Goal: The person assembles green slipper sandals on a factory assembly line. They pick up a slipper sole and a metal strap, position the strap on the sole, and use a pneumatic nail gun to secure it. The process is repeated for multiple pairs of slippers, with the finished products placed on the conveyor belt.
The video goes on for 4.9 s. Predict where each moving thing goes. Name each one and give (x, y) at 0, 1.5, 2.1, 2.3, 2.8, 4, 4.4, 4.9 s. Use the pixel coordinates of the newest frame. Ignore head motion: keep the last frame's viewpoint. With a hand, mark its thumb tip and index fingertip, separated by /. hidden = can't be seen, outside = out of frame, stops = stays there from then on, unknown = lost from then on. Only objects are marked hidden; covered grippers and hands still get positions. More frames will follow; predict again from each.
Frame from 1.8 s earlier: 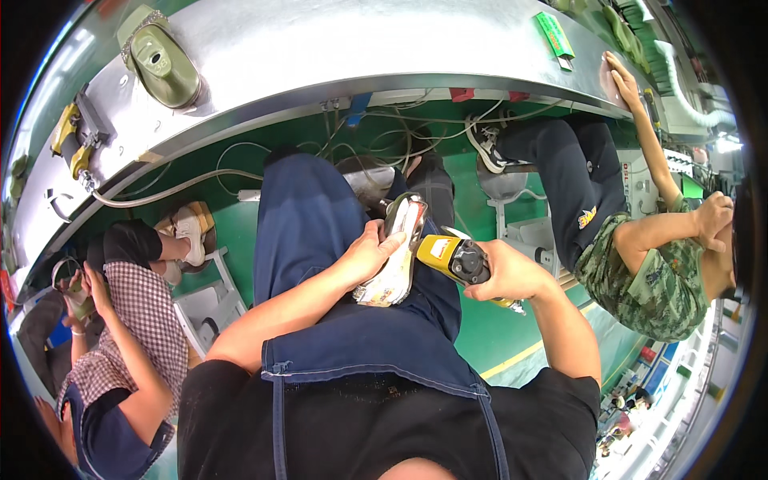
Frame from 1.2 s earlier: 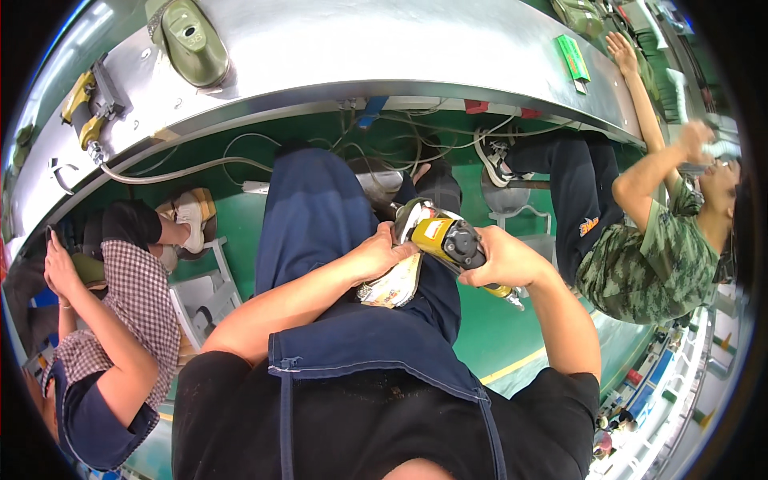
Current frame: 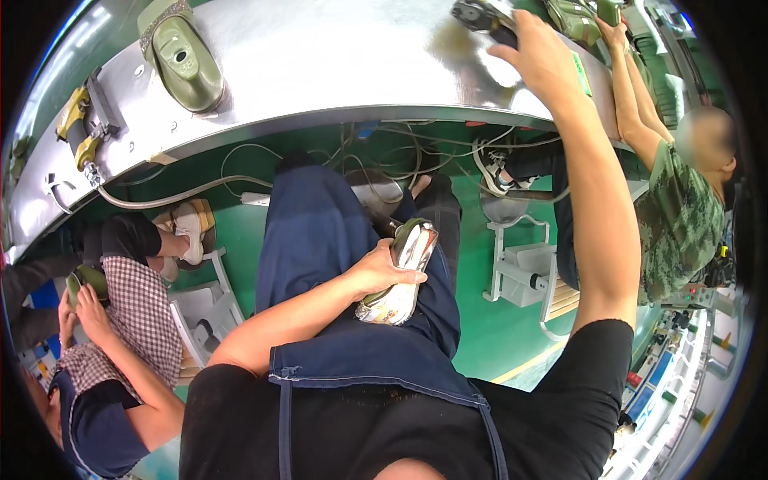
green slipper on last with glitter band: (400, 271) (434, 314) (444, 317) (440, 315) (438, 329) (421, 292) (420, 284) (418, 283)
left hand: (423, 279)/(405, 250) (422, 281)/(444, 245) (431, 280)/(459, 245) (428, 285)/(455, 250) (426, 331)/(436, 261) (418, 289)/(408, 280) (420, 271)/(416, 219) (422, 261)/(423, 215)
right hand: (499, 46)/(513, 25) (422, 338)/(444, 337) (425, 344)/(451, 342) (422, 360)/(462, 314) (419, 378)/(449, 273) (433, 295)/(417, 232) (432, 270)/(419, 223) (427, 264)/(425, 219)

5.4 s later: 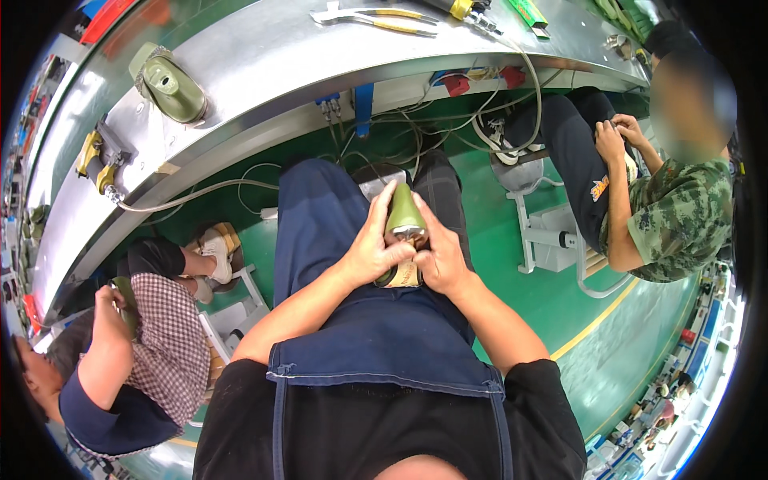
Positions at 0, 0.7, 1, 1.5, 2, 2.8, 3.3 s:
green slipper on last with glitter band: (403, 234) (375, 245) (365, 247) (298, 178) (256, 52) (196, 30) (198, 12)
green slipper on last with glitter band: (168, 84) (168, 84) (168, 84) (168, 84) (168, 84) (157, 54) (154, 38)
left hand: (414, 252)/(392, 183) (397, 230)/(378, 166) (394, 220)/(367, 166) (362, 190)/(369, 183) (258, 89)/(209, 33) (192, 71)/(154, 66) (218, 36)/(185, 34)
right hand: (414, 253)/(417, 197) (383, 302)/(396, 223) (381, 293)/(396, 224) (379, 332)/(393, 169) (298, 92)/(302, 50) (247, 75)/(242, 19) (346, 20)/outside

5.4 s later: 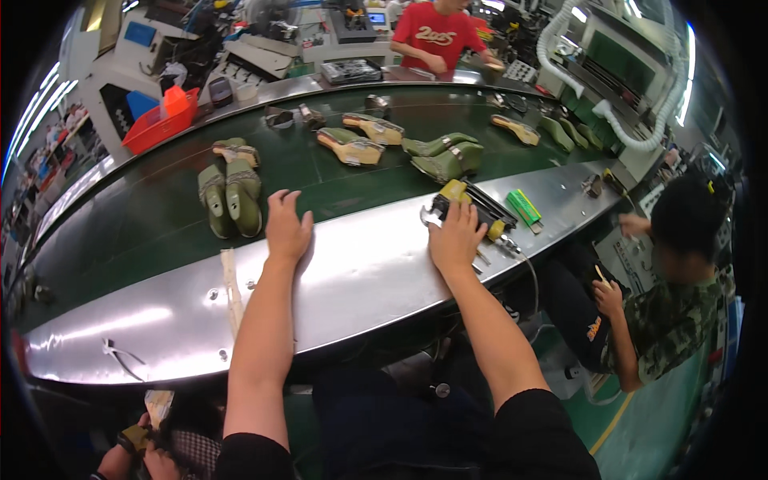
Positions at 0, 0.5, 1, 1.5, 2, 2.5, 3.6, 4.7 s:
green slipper on last with glitter band: (349, 146) (349, 146) (332, 142) (336, 149) (305, 245) stops
green slipper on last with glitter band: (374, 128) (374, 128) (374, 128) (374, 128) (374, 128) (357, 130) (357, 161) (349, 241)
shiny metal strap loop: (377, 103) (377, 103) (377, 103) (377, 103) (377, 103) (377, 103) (377, 103) (353, 108)
left hand: (305, 215)/(295, 193) (299, 205)/(289, 192) (287, 199)/(279, 194) (284, 196)/(277, 193) (306, 198)/(305, 188) (306, 202)/(305, 190) (303, 201)/(302, 193) (283, 194)/(294, 198)
right hand: (434, 226)/(457, 201) (423, 229)/(429, 200) (328, 151)/(345, 129) (337, 160)/(355, 143) (336, 237)/(298, 222) (372, 143)/(382, 124) (360, 182)/(354, 157) (353, 114)/(359, 104)

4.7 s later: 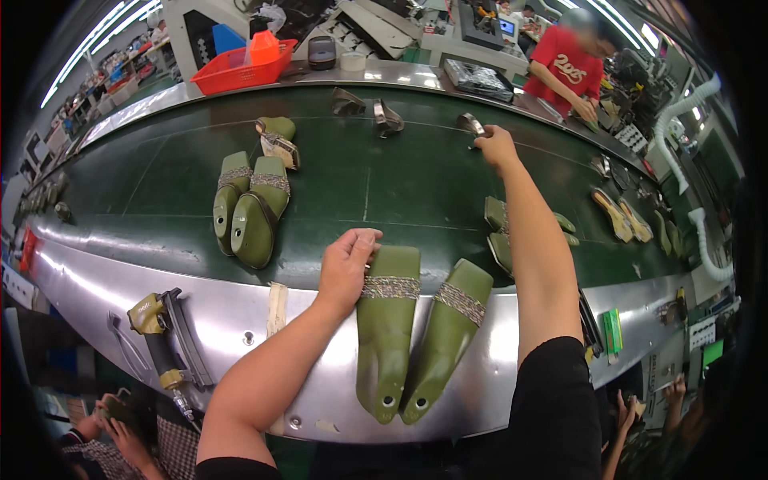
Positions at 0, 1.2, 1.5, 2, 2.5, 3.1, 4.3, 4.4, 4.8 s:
shiny metal strap loop: (472, 126) (370, 156) (373, 143) (401, 186) (577, 456) (557, 472) outside outside outside
shiny metal strap loop: (386, 118) (358, 115) (343, 143) (348, 211) (302, 298) (282, 344) stops
left hand: (369, 234)/(380, 238) (395, 241)/(396, 244) (385, 232)/(380, 229) (319, 207)/(335, 200) (274, 265)/(274, 252) (248, 351)/(227, 331) (465, 459)/(468, 451) (459, 446)/(465, 446) (448, 428)/(430, 396)
right hand: (475, 139)/(483, 128) (363, 149)/(365, 130) (369, 147)/(372, 147) (399, 232)/(385, 219) (532, 445)/(545, 427) (518, 457)/(539, 444) outside/(486, 462) outside/(483, 467) outside/(517, 461)

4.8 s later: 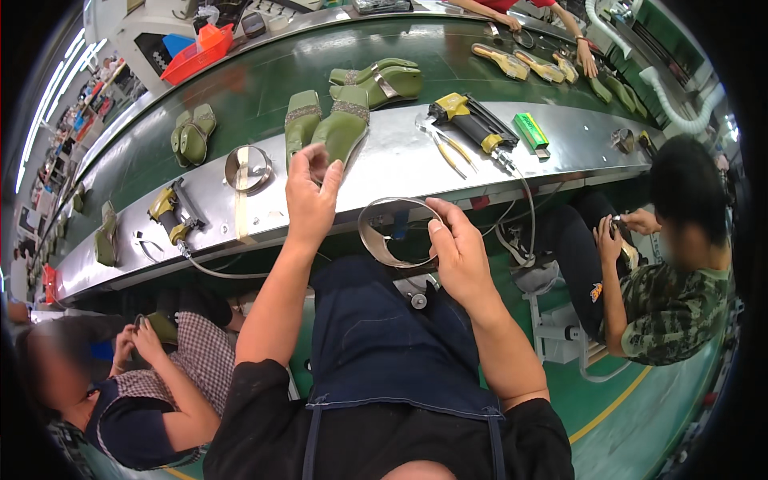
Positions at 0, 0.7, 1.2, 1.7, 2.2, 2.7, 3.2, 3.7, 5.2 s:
green slipper on last with glitter band: (341, 127) (349, 143) (367, 147) (371, 145) (369, 144) (370, 148) (411, 225) (417, 334) (417, 328)
shiny metal strap loop: (400, 232) (419, 218) (397, 157) (374, 172) (373, 168) (375, 169) (432, 232) (424, 303) (425, 294)
left hand: (339, 163)/(326, 150) (361, 155)/(343, 144) (356, 117)/(355, 104) (376, 133)/(385, 128) (371, 133)/(383, 130) (376, 134)/(386, 129) (407, 259)/(415, 182) (430, 323)/(427, 324) (421, 292)/(425, 278)
right hand: (433, 224)/(428, 205) (460, 209)/(447, 199) (430, 150)/(418, 151) (374, 196)/(372, 184) (377, 191)/(392, 163) (363, 197)/(396, 150) (446, 220)/(432, 213) (433, 292)/(432, 290) (437, 292)/(435, 280)

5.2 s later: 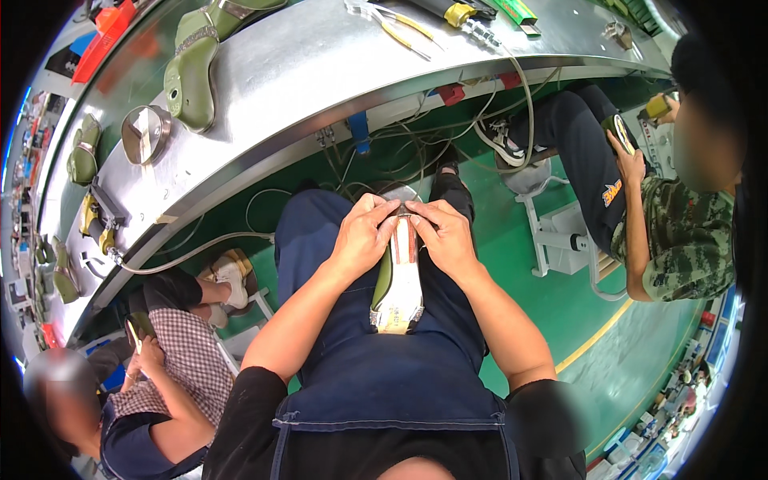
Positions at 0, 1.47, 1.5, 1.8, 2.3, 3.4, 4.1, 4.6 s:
shiny metal strap loop: (401, 223) (403, 233) stops
yellow-handled pliers: (394, 24) (394, 24) (394, 24) (394, 24) (394, 24) (450, 270) (447, 271) (443, 275)
left hand: (394, 222)/(397, 202) (411, 271)/(396, 240) (412, 275)/(401, 246) (410, 281)/(405, 257) (408, 280)/(408, 259) stops
right hand: (416, 219)/(411, 203) (404, 250)/(403, 251) (402, 254)/(401, 253) (393, 264)/(391, 260) (412, 236)/(427, 229) (470, 289)/(469, 279) (462, 289)/(465, 286) (460, 293)/(461, 288)

